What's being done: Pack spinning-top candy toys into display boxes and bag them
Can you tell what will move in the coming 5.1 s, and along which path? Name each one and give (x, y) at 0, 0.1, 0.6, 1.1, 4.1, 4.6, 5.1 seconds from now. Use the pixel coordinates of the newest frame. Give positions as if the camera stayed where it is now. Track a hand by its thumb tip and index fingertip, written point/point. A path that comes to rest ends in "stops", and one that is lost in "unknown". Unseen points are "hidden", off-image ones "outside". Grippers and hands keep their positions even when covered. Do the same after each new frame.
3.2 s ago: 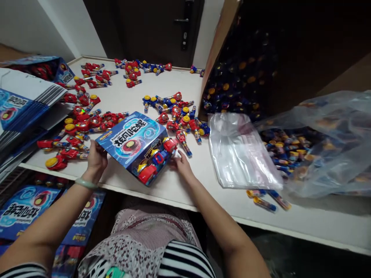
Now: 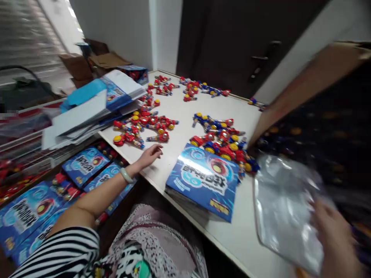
clear plastic bag: (287, 206) (285, 205) (285, 191) (228, 143) (221, 141) (225, 138) (226, 136)
left hand: (162, 151)/(161, 147) (159, 148)/(157, 144) (162, 149)/(160, 144) (241, 109)/(235, 102) unknown

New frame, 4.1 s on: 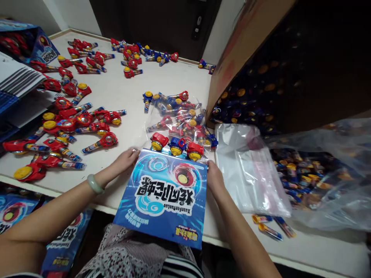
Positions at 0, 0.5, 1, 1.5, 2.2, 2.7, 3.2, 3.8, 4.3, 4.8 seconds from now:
clear plastic bag: (176, 127) (176, 125) (176, 124) (174, 122) (170, 117) (172, 120) (174, 141) (164, 165) (162, 183) (156, 200)
right hand: (201, 165)/(201, 162) (203, 152)/(204, 154) (204, 148)/(208, 145) (204, 147)/(205, 143) (206, 183)/(203, 181) (197, 183)/(195, 179) (201, 202)/(195, 198) (197, 222)/(189, 219) (184, 224)/(179, 216) (177, 252)/(179, 235)

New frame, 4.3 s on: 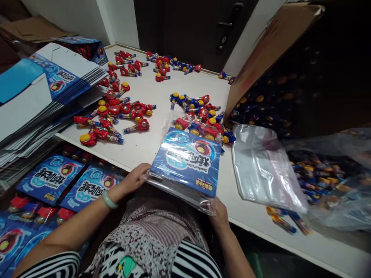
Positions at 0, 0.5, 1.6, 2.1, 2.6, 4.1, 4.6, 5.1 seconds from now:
clear plastic bag: (187, 162) (180, 174) (187, 179) (195, 171) (190, 173) hidden (181, 179) (186, 182)
left hand: (149, 175)/(151, 169) (146, 191)/(147, 185) (128, 194)/(128, 189) (115, 195)/(118, 191) (123, 189)/(124, 184) unknown
right hand: (205, 198)/(199, 194) (197, 219)/(200, 207) (221, 235)/(228, 226) (243, 249)/(240, 252) unknown

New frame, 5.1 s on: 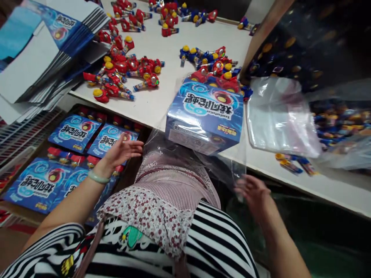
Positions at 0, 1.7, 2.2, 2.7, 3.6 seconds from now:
blue display box filled with toys: (206, 112) (208, 109) (204, 109) (205, 109) (211, 102)
clear plastic bag: (203, 127) (207, 112) (203, 110) (206, 110) (211, 104)
left hand: (124, 133)/(139, 143) (173, 118)/(172, 118) (175, 109)/(179, 106) (174, 106)/(172, 107) (169, 123)/(168, 126)

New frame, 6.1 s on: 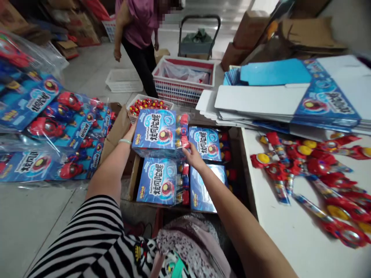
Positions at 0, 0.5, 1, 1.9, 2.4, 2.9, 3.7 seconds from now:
blue display box filled with toys: (159, 132) (178, 171) stops
clear plastic bag: (161, 132) (178, 171) stops
right hand: (183, 148)/(186, 140) (317, 179)/(305, 174) (333, 214)/(316, 207) unknown

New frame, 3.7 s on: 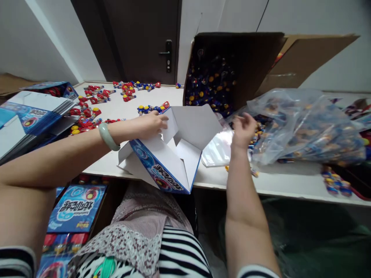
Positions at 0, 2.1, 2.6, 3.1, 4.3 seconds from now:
blue and white folding display box: (171, 151) (159, 127) (162, 133) (157, 127) (162, 137)
left hand: (160, 133)/(169, 130) (121, 144)/(124, 142) (132, 145)/(139, 148) (136, 144)/(137, 145) (146, 155)/(148, 153)
right hand: (227, 118)/(221, 117) (188, 161)/(187, 161) unknown

